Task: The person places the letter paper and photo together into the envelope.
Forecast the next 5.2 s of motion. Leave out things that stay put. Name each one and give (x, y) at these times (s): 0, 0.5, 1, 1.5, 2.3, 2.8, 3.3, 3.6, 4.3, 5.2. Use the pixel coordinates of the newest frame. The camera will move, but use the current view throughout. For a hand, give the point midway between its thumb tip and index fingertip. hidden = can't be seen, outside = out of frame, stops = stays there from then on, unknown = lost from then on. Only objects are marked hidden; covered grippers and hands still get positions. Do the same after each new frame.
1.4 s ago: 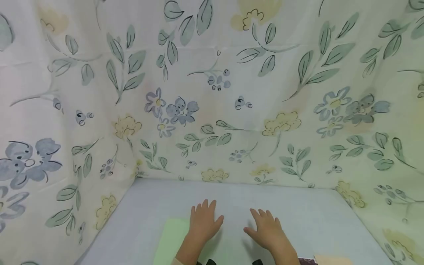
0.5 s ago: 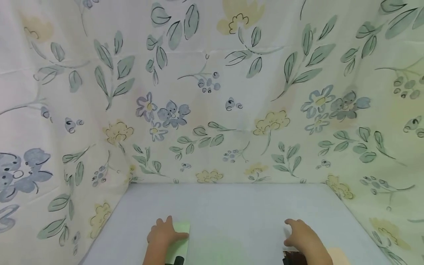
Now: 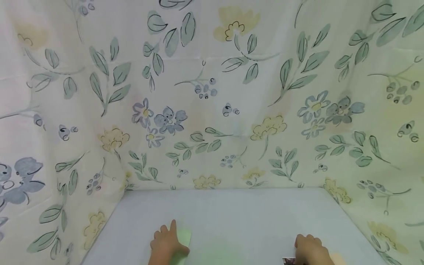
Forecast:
light green envelope: (171, 252) (171, 246) (170, 245) (169, 244) (169, 240) (171, 240) (178, 238) (183, 237) (193, 236) (202, 238)
dark printed photo: (292, 262) (289, 253) (286, 251) (283, 250) (281, 248) (279, 243) (273, 234) (268, 228) (257, 221) (251, 224)
left hand: (180, 239) (181, 235) (181, 235) (180, 235) (185, 233) (186, 232) (193, 232) (197, 233) (208, 235) (217, 238)
right hand: (297, 261) (290, 252) (287, 255) (287, 256) (287, 243) (286, 235) (287, 229) (286, 229) (275, 230) (267, 231)

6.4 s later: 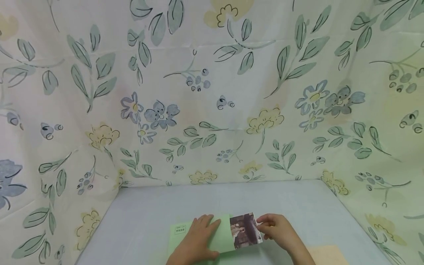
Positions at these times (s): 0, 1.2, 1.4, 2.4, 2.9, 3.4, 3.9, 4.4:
light green envelope: (201, 238) (201, 239) (202, 238) (207, 242) (209, 241) (209, 240) (207, 240) (206, 239)
left hand: (219, 239) (219, 239) (220, 240) (225, 244) (228, 244) (226, 241) (223, 240) (221, 239)
right hand: (258, 227) (250, 226) (247, 225) (236, 229) (236, 225) (237, 222) (273, 219) (309, 231)

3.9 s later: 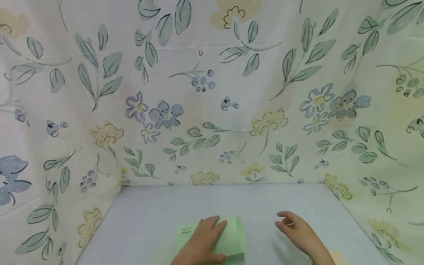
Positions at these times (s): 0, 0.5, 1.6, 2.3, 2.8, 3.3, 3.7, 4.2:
light green envelope: (209, 241) (208, 240) (199, 237) stops
folded peach letter paper: (335, 260) (335, 260) hidden (312, 254) (309, 245) (303, 235) (289, 223) (276, 212)
left hand: (225, 241) (223, 241) (215, 237) (216, 237) unknown
right hand: (276, 222) (312, 234) unknown

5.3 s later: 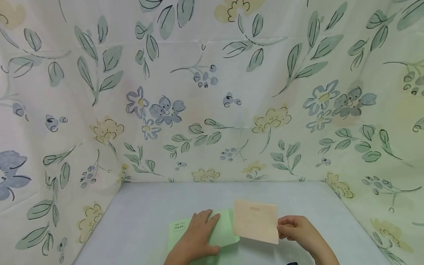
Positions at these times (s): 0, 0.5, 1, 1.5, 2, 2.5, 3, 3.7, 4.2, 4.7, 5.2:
folded peach letter paper: (256, 222) (255, 226) (255, 230) (257, 232) (258, 232) (260, 232) (260, 233) (257, 229) (251, 229) (245, 230) (244, 231)
left hand: (218, 233) (219, 234) (221, 235) (222, 236) (223, 238) stops
right hand: (278, 229) (276, 230) (275, 232) (274, 232) (277, 231) (279, 234) (275, 229) (276, 223) (273, 222) (266, 222) (260, 225)

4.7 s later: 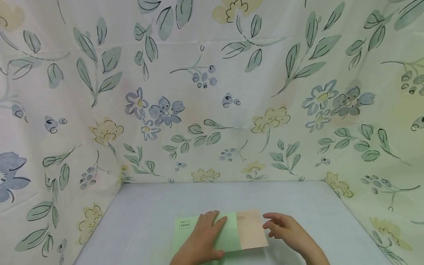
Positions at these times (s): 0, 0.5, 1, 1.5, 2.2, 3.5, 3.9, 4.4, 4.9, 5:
right hand: (266, 222) (260, 225) (257, 224) (255, 223) (255, 229) (262, 228) (255, 228) stops

